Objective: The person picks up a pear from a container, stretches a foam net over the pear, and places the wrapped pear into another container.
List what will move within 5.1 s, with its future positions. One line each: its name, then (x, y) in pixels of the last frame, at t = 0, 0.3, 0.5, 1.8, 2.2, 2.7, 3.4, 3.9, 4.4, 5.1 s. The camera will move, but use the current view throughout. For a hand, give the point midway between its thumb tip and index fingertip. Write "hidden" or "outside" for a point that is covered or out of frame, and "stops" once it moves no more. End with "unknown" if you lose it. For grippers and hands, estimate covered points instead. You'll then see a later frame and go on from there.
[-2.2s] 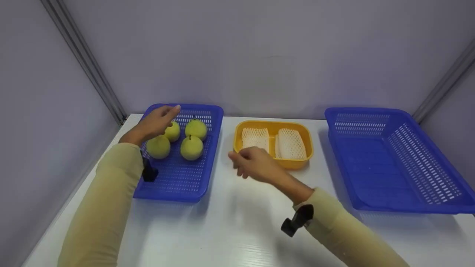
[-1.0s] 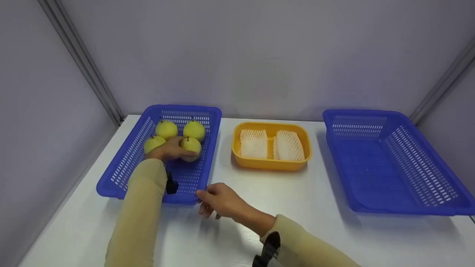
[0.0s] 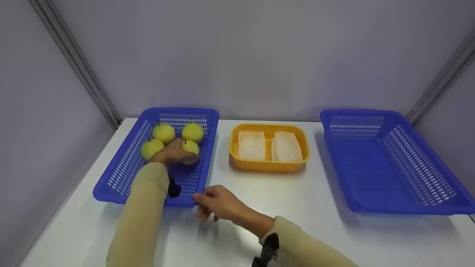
yellow-green pear: (189, 152) (188, 152) (186, 151) (173, 144) (184, 143) (215, 164) (250, 180) (251, 182) (260, 193) (265, 203)
left hand: (193, 150) (193, 151) (191, 149) (176, 133) (187, 134) (216, 153) (254, 171) (251, 174) (257, 185) (262, 196)
right hand: (196, 200) (196, 200) (197, 200) (226, 185) (242, 171) (258, 153) (258, 153) (257, 168) (261, 183) (266, 195)

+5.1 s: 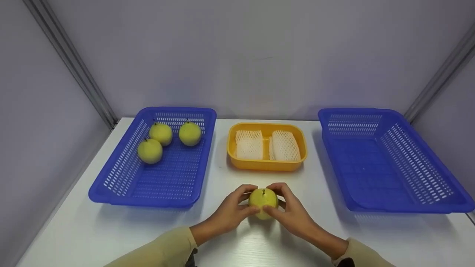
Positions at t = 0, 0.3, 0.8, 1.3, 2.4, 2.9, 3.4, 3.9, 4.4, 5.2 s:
white foam net sleeve: (249, 145) (249, 145) (249, 145) (249, 145) (249, 145) (249, 145) (249, 145) (249, 145) (252, 142) (258, 141)
left hand: (260, 196) (262, 197) (263, 192) (263, 192) (252, 169) (248, 129) (243, 130) (249, 145) (246, 142) (251, 145)
right hand: (264, 195) (267, 196) (268, 191) (277, 181) (296, 162) stops

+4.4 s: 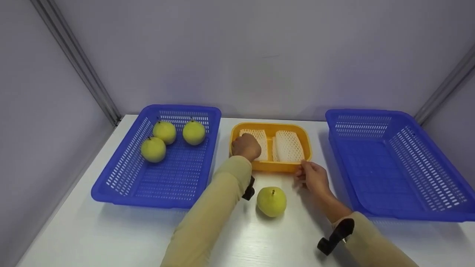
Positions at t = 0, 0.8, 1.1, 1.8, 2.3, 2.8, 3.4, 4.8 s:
white foam net sleeve: (257, 143) (264, 142) (263, 139) (264, 128) (259, 121) (266, 120) (284, 147) (295, 175)
left hand: (251, 142) (255, 145) (256, 143) (255, 132) (252, 127) (258, 128) (273, 156) (277, 159)
right hand: (300, 163) (300, 163) (300, 163) (300, 163) (302, 164) (289, 165) (282, 162) (288, 157)

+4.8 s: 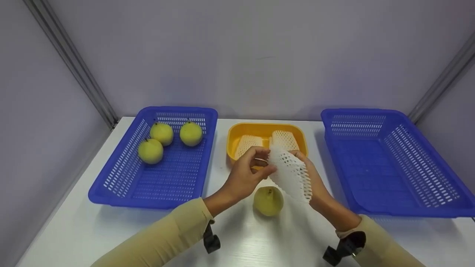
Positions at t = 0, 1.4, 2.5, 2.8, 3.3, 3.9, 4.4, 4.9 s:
white foam net sleeve: (291, 174) (275, 159) (270, 195) (270, 195) (269, 194) (269, 193) (270, 194) (269, 197)
left hand: (273, 158) (261, 153) (256, 186) (255, 188) (260, 188) (270, 193) (268, 196) (268, 199)
right hand: (285, 156) (288, 158) (281, 189) (283, 191) (284, 185) (274, 193) (274, 196) (274, 200)

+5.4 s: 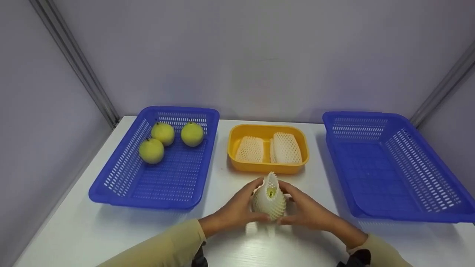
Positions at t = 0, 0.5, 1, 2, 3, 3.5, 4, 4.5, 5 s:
yellow-green pear: (269, 203) (270, 203) (269, 203) (269, 197) (270, 183) stops
white foam net sleeve: (269, 200) (270, 200) (269, 202) (269, 197) (270, 183) (271, 183) stops
left hand: (269, 195) (269, 197) (269, 200) (269, 195) (266, 178) (267, 178) (260, 174) stops
right hand: (274, 198) (273, 198) (273, 200) (273, 195) (277, 181) (280, 179) (286, 178) stops

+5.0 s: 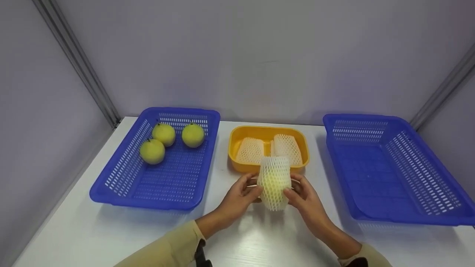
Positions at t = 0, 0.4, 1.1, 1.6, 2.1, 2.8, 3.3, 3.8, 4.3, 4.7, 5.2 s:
yellow-green pear: (274, 185) (274, 184) (274, 184) (273, 185) (275, 185) (274, 186) (276, 189) (277, 197) (280, 195) (294, 183) (334, 144)
white foam net sleeve: (274, 182) (274, 182) (274, 182) (273, 182) (275, 182) (274, 183) (276, 184) (277, 197) (280, 192) (295, 178) (337, 140)
left hand: (262, 177) (264, 177) (266, 179) (263, 177) (263, 177) (265, 179) (267, 182) (269, 193) (270, 189) (269, 177) (312, 191)
right hand: (285, 180) (286, 178) (284, 178) (283, 180) (284, 180) (283, 180) (280, 184) (278, 195) (281, 189) (295, 177) (336, 139)

